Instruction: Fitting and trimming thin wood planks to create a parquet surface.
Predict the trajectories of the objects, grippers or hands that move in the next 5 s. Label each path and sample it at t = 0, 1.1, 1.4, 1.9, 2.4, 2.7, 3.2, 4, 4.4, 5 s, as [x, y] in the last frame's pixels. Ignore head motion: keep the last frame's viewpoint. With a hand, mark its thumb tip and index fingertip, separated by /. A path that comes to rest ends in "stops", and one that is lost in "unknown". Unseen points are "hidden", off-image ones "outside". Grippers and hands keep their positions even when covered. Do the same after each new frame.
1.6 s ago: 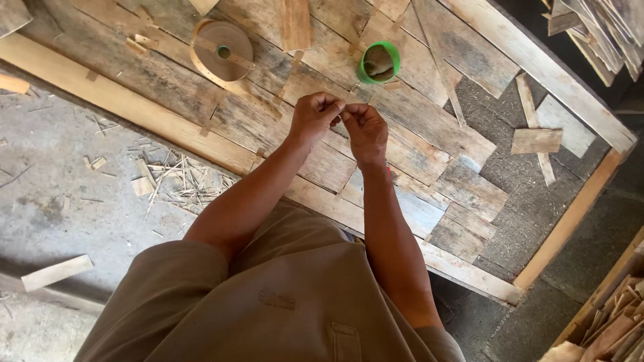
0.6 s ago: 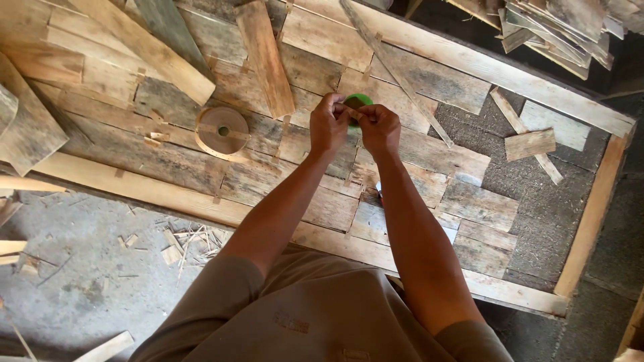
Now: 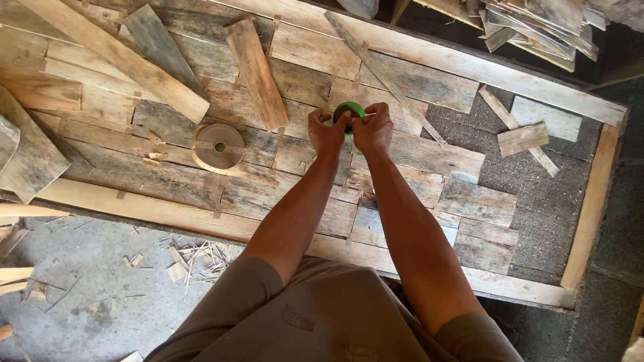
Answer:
small piece of brown paper tape: [352, 120] [345, 115] [345, 116] [402, 168] [488, 237] [469, 242] [461, 240] stops
left hand: [348, 113]/[323, 109] [344, 112]/[336, 91] [338, 114]/[326, 102] [397, 167]/[382, 153] [454, 268]/[454, 256] [457, 276]/[456, 252] [455, 274]/[455, 252] [459, 273]/[457, 259] stops
right hand: [355, 120]/[368, 112] [357, 147]/[353, 113] [367, 137]/[369, 115] [409, 169]/[407, 170] [497, 234]/[495, 234] [471, 238]/[470, 239] [465, 235]/[466, 237] [461, 238]/[461, 235] [462, 234]/[470, 233] [455, 230]/[471, 231]

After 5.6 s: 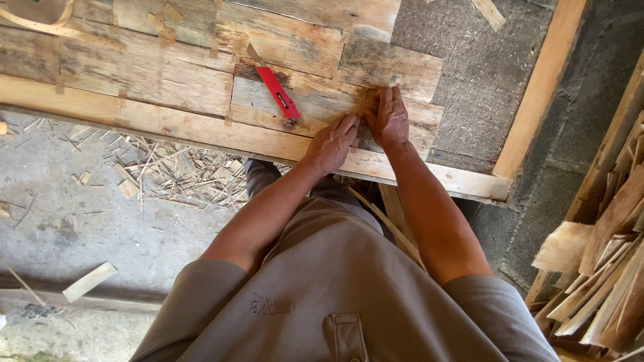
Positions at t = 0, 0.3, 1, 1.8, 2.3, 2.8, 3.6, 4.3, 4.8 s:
left hand: [345, 143]/[352, 126] [331, 145]/[331, 132] [147, 89]/[148, 93] outside outside outside outside outside outside
right hand: [363, 112]/[380, 95] [375, 99]/[378, 91] [206, 23]/[180, 4] outside outside outside outside outside outside

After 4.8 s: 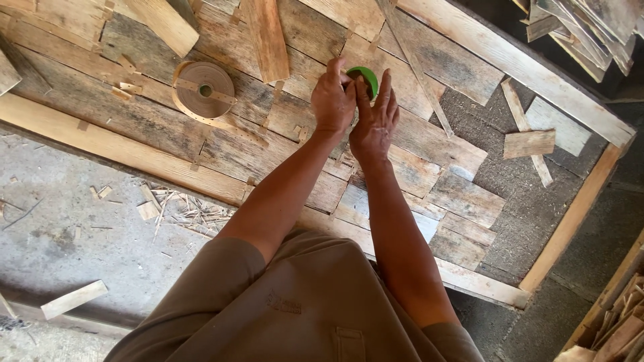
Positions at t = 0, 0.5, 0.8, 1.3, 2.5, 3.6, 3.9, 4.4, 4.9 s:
small piece of brown paper tape: [354, 83] [348, 87] [358, 147] [397, 225] [428, 240] [428, 234] stops
left hand: [354, 76]/[343, 57] [337, 81]/[334, 73] [354, 145]/[354, 140] [392, 222]/[392, 220] [418, 279]/[424, 255] [424, 276]/[427, 247] [425, 275]/[427, 246] [423, 274]/[432, 246] [380, 271]/[375, 249]
right hand: [360, 113]/[361, 76] [362, 109]/[375, 80] [363, 149]/[368, 145] [399, 226]/[398, 225] [430, 230]/[429, 231] [427, 224]/[440, 226] [427, 224]/[442, 227] [427, 236]/[444, 229] [490, 254]/[480, 247]

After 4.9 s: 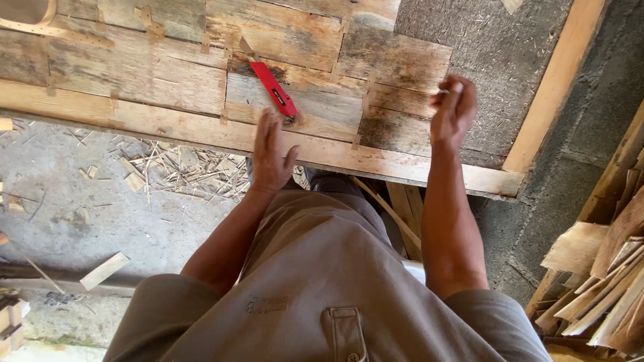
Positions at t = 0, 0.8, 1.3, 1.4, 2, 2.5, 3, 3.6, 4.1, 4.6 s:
short wood offcut and narrow strip: [511, 5] [511, 5] [511, 5] [511, 5] [511, 5] [511, 5] outside outside outside outside
left hand: [299, 146]/[279, 117] [271, 120]/[229, 94] [273, 120]/[232, 95] [271, 119]/[232, 93] [275, 118]/[233, 91] [283, 114]/[239, 89] [285, 113]/[242, 87] [287, 114]/[243, 89] stops
right hand: [452, 84]/[438, 81] [371, 27]/[367, 24] [373, 62]/[356, 59] [359, 79]/[347, 73] [400, 38]/[395, 40] outside outside outside outside outside

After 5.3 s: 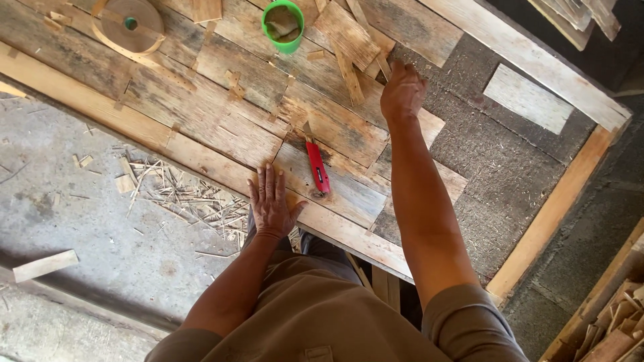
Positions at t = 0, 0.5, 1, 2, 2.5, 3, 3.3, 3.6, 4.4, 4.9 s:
left hand: [306, 201]/[278, 169] [307, 201]/[280, 169] [228, 214]/[191, 206] [19, 71]/[31, 71] outside outside unknown
right hand: [397, 80]/[394, 66] [376, 117]/[382, 102] [342, 180]/[341, 165] [234, 166]/[231, 152] [223, 159]/[223, 143] [215, 157]/[214, 143] [220, 156]/[222, 142] [219, 157]/[222, 143] [225, 161]/[228, 148] [229, 161]/[233, 147]

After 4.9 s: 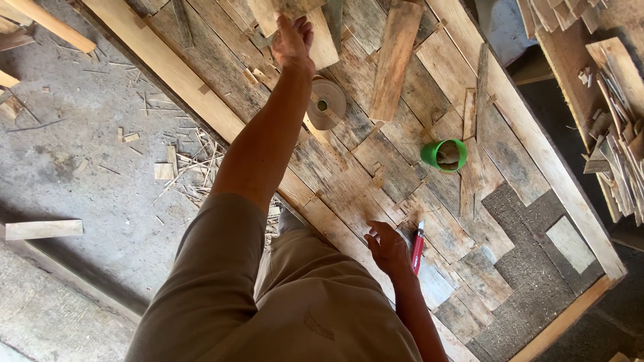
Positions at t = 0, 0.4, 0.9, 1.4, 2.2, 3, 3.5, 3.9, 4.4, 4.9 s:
long wide weathered veneer plank: [282, 10] [275, 12] [279, 32] [360, 74] [444, 122] [456, 225] [436, 297] [463, 321] [478, 333] [514, 315]
left hand: [281, 11]/[303, 15] [273, 17]/[277, 25] [274, 70]/[280, 74] [319, 169]/[317, 176] [350, 191]/[355, 168] [382, 153]/[385, 141] [363, 238]/[362, 233] [376, 261]/[376, 256] [382, 279]/[381, 275] [428, 256]/[424, 248]
right hand: [367, 236]/[369, 223] [369, 236]/[372, 223] [372, 235]/[374, 221] [398, 167]/[414, 145] [449, 196]/[450, 187] [523, 295]/[522, 286] [498, 355]/[490, 341] outside [465, 340]/[458, 335] [497, 323]/[494, 318]

